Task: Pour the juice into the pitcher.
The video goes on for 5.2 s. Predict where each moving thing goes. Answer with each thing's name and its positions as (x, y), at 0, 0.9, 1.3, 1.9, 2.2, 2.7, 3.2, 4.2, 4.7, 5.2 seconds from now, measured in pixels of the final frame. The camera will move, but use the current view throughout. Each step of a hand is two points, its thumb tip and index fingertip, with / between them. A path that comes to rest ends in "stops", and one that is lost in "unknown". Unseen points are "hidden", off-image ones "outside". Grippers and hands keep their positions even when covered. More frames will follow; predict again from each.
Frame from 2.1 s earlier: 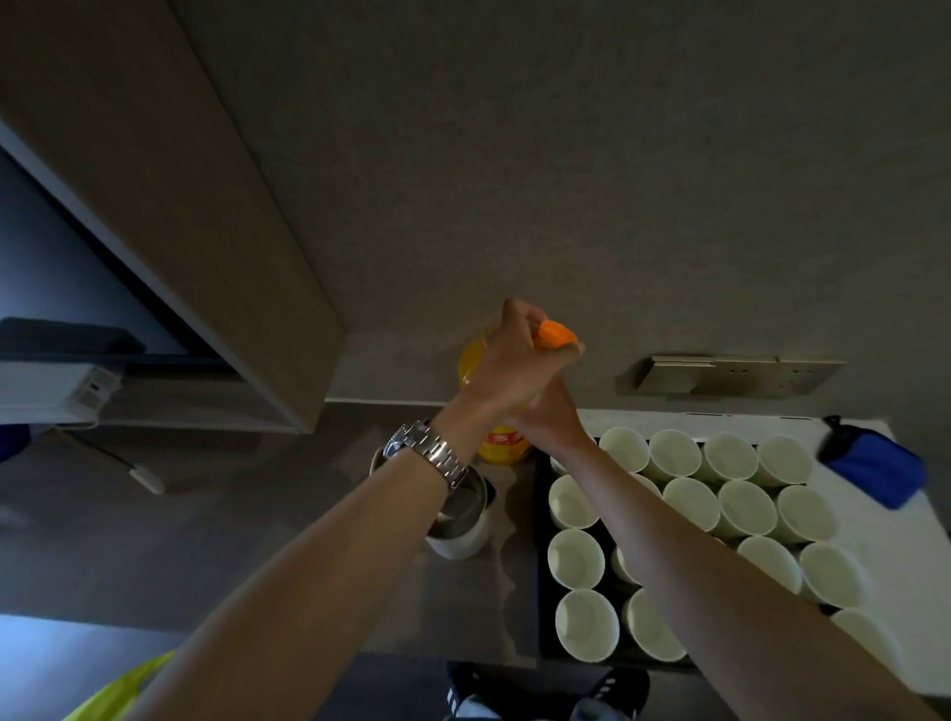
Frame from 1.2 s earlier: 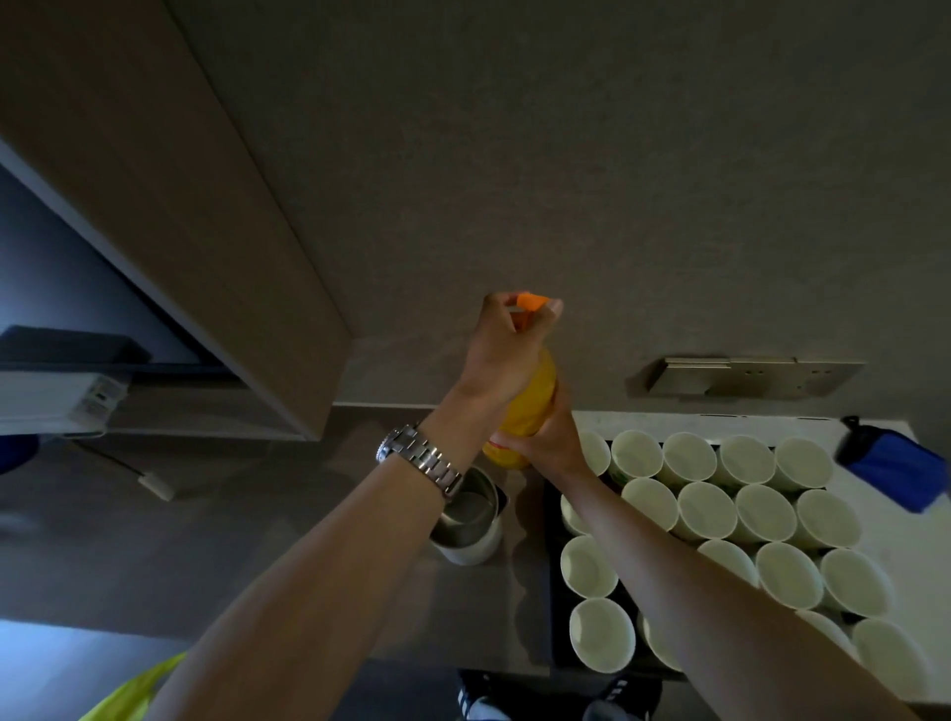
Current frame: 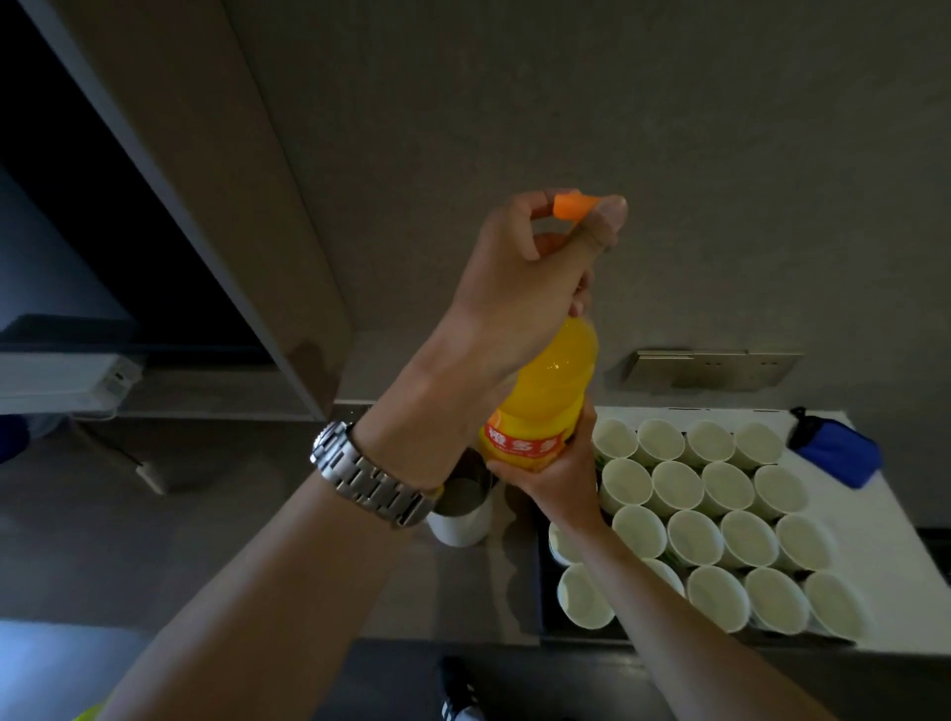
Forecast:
orange juice bottle: (544, 379) (588, 554) (578, 595) (573, 576) (576, 568) (596, 559) (606, 564) stops
orange bottle cap: (576, 207) (661, 461) (603, 477) (566, 457) (554, 450) (546, 445) (538, 450) (527, 464) stops
left hand: (601, 214)/(583, 217) (695, 483)/(658, 430) (635, 495)/(593, 444) (593, 471)/(558, 432) (581, 464)/(548, 425) (570, 457)/(539, 424) (563, 462)/(531, 431) (546, 476)/(519, 451) stops
right hand: (491, 464)/(569, 387) (558, 646)/(618, 506) (571, 689)/(611, 540) (579, 668)/(607, 525) (587, 658)/(611, 509) (613, 645)/(621, 491) (629, 649)/(627, 491) (639, 661)/(629, 494) (640, 652)/(628, 496) (639, 653)/(623, 499)

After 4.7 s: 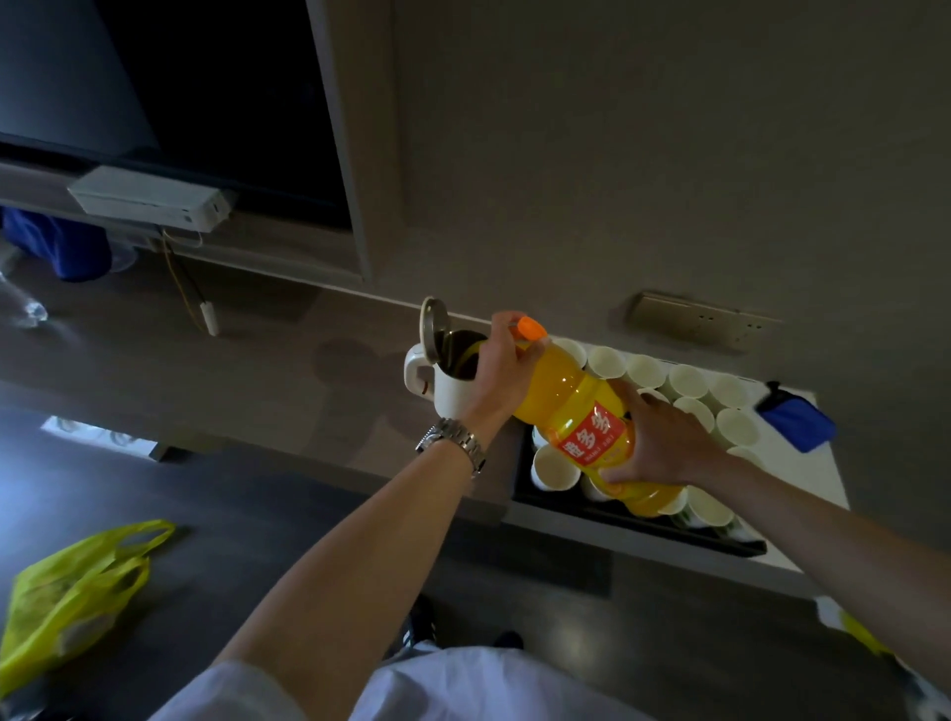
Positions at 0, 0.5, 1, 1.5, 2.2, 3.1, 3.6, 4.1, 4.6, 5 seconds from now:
orange juice bottle: (576, 419) (578, 421) (578, 418) (582, 413) (584, 412) (589, 409) stops
right hand: (590, 479)/(608, 374) (590, 478)/(603, 376) (593, 475)/(604, 377) (599, 473)/(610, 373) (604, 469)/(615, 370) (613, 466)/(622, 364) (617, 463)/(623, 362) stops

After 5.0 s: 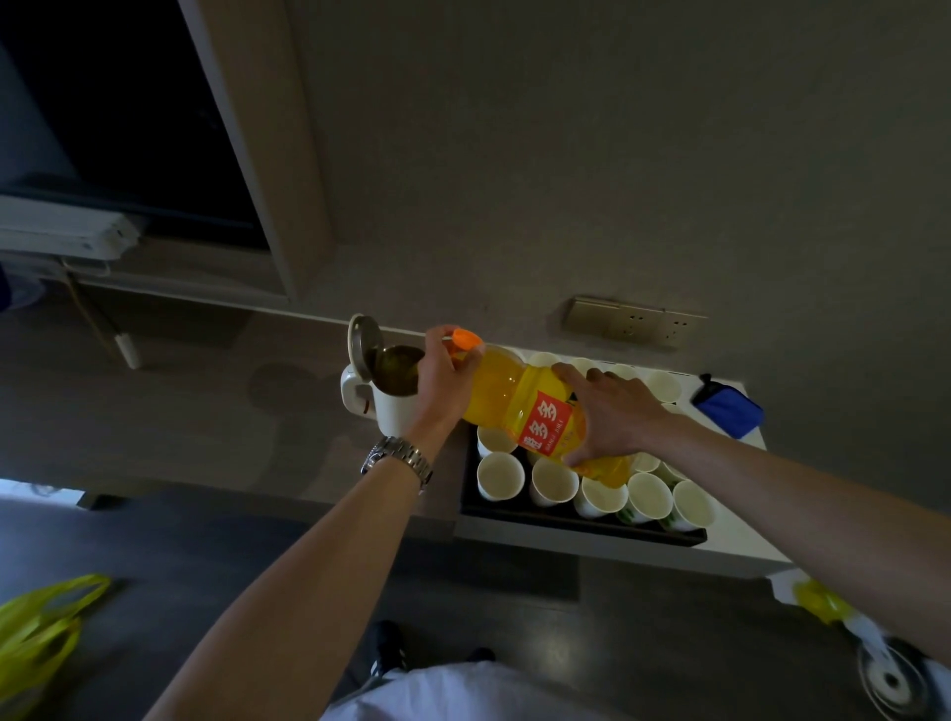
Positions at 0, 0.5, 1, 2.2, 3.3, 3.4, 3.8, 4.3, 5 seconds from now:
orange juice bottle: (529, 412) (531, 408) (529, 392) (478, 268) (452, 305) (450, 309) (445, 314) stops
orange bottle cap: (465, 340) (469, 332) (478, 292) (489, 128) (473, 211) (471, 216) (467, 231) (437, 225) (454, 236)
left hand: (480, 345)/(460, 330) (484, 340)/(465, 325) (495, 304)/(476, 284) (505, 139)/(478, 117) (484, 207)/(469, 198) (482, 214)/(467, 205) (477, 227)/(464, 222) (451, 244)/(439, 221) (469, 244)/(446, 230)
right hand: (557, 467)/(555, 365) (557, 465)/(559, 361) (535, 452)/(553, 347) (456, 339)/(501, 266) (429, 333)/(461, 300) (426, 338)/(465, 300) (424, 340)/(468, 295) (429, 331)/(474, 285) (427, 295)/(445, 263)

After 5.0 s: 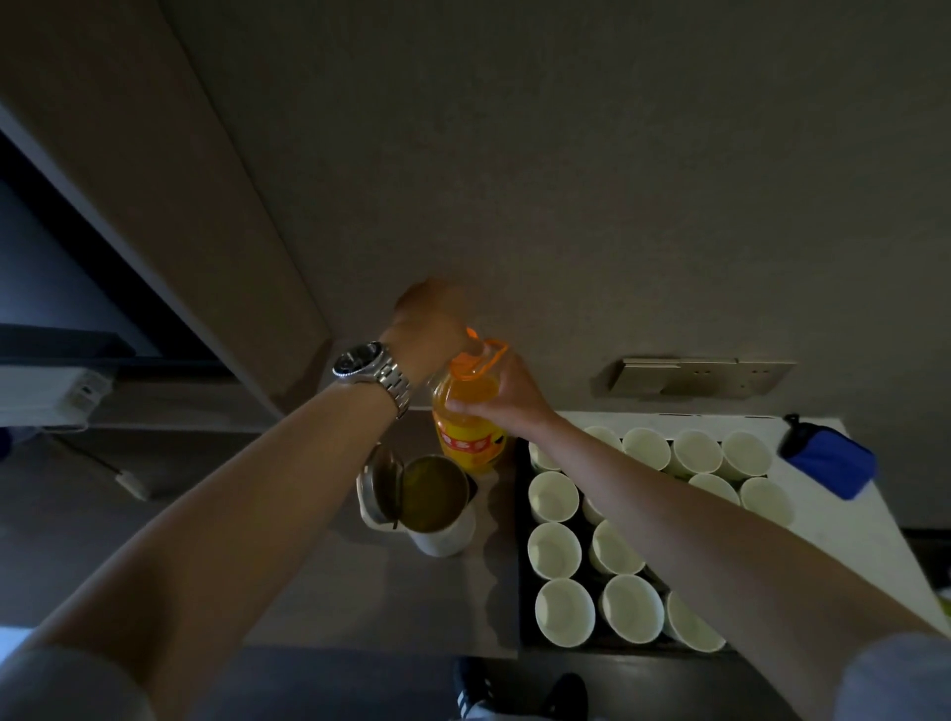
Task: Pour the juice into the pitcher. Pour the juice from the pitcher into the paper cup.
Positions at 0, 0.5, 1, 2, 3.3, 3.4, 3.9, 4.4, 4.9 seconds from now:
left hand: (489, 343)/(458, 331) (463, 349)/(470, 327) (481, 373)/(456, 358) (373, 463)/(388, 463) (436, 514)/(415, 485) (437, 520)/(420, 490) (447, 510)/(397, 488) (446, 497)/(391, 519) (451, 563)/(435, 501)
right hand: (445, 404)/(463, 356) (442, 404)/(473, 352) (442, 405)/(468, 364) (380, 446)/(373, 454) (417, 497)/(408, 470) (427, 493)/(414, 475) (431, 537)/(445, 519) (419, 561)/(432, 592) (443, 573)/(449, 554)

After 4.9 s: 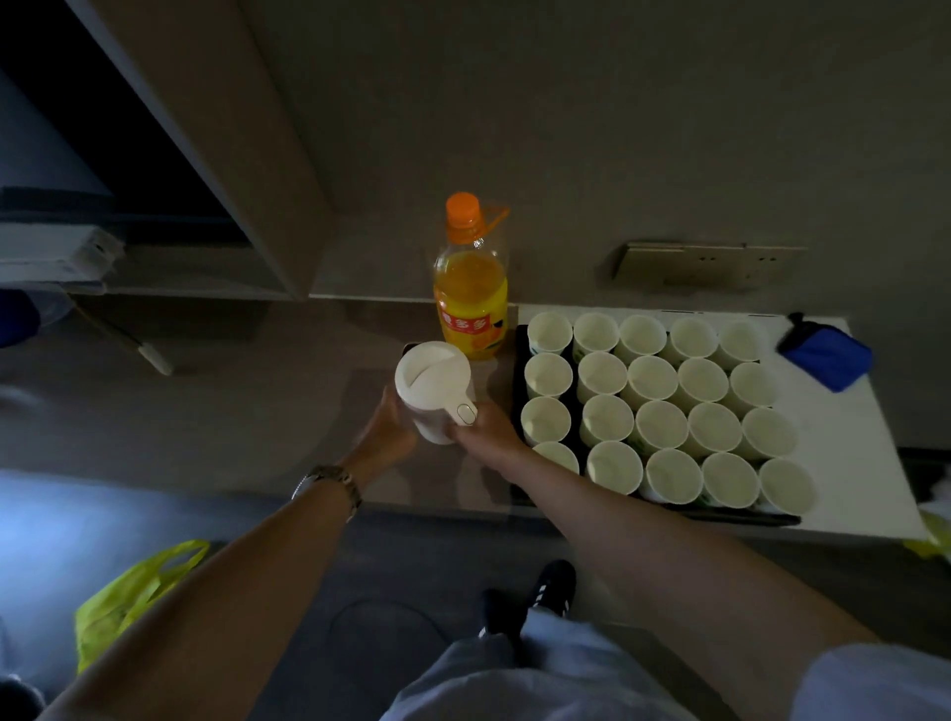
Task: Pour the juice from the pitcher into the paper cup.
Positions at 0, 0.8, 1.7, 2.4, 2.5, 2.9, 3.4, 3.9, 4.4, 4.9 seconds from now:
white lidded pitcher: (437, 392) (452, 386) (630, 537) (619, 551) (616, 551) (613, 539) (616, 547) (627, 543) stops
white paper cup: (556, 459) (556, 459) (556, 459) (551, 478) (551, 475) (561, 473) (547, 488) stops
left hand: (448, 421)/(434, 365) (465, 424)/(419, 370) (534, 523)/(539, 496) (565, 521)/(523, 468) (570, 517)/(529, 467) (582, 500)/(549, 454) (567, 517)/(535, 469) (575, 521)/(540, 469) stops
right hand: (441, 431)/(447, 419) (484, 381)/(475, 425) (735, 530)/(688, 535) (683, 577)/(668, 609) (681, 582)/(667, 607) (669, 569)/(656, 586) (686, 565)/(662, 593) (691, 539)/(680, 564) (693, 521)/(684, 553) (698, 526)/(694, 562)

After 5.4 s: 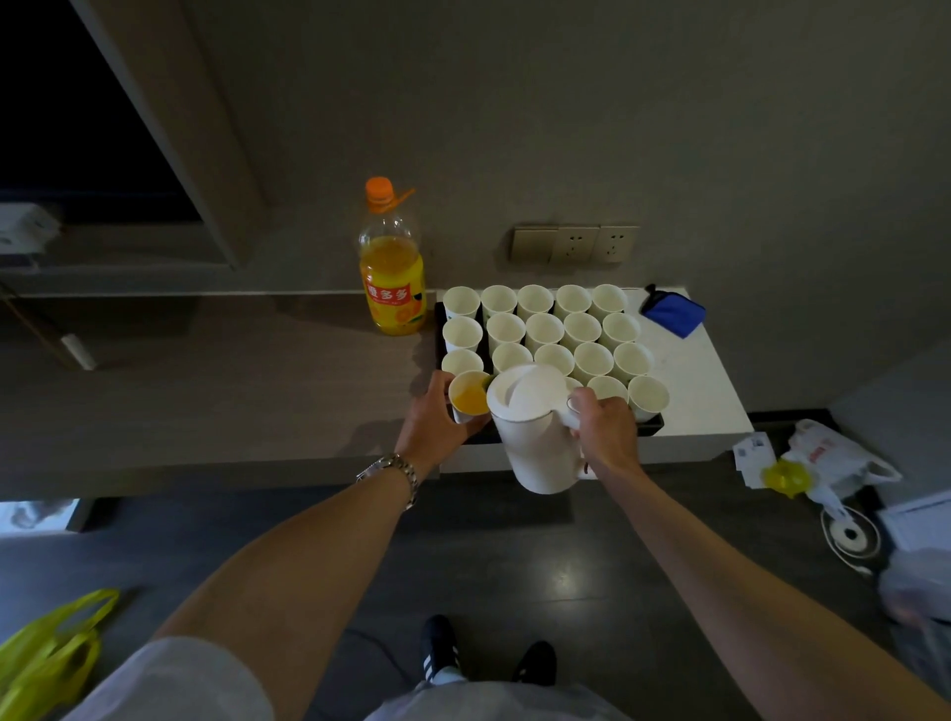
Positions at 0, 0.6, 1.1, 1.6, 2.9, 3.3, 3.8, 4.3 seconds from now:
white lidded pitcher: (533, 425) (540, 402) (555, 396) (555, 400) (583, 411) (582, 409) (583, 421) (589, 424)
white paper cup: (471, 394) (469, 392) (467, 401) (458, 406) stops
left hand: (491, 414)/(463, 380) (488, 412)/(457, 381) (485, 418)/(455, 390) (475, 424)/(444, 401) (527, 416)/(503, 369) (530, 410)/(506, 370) stops
right hand: (573, 388)/(569, 422) (594, 393)/(586, 395) (592, 401)/(609, 386) (615, 388)/(604, 398) (640, 401)/(630, 410) (638, 403)/(624, 410) (641, 416)/(624, 429) (643, 404)/(632, 425)

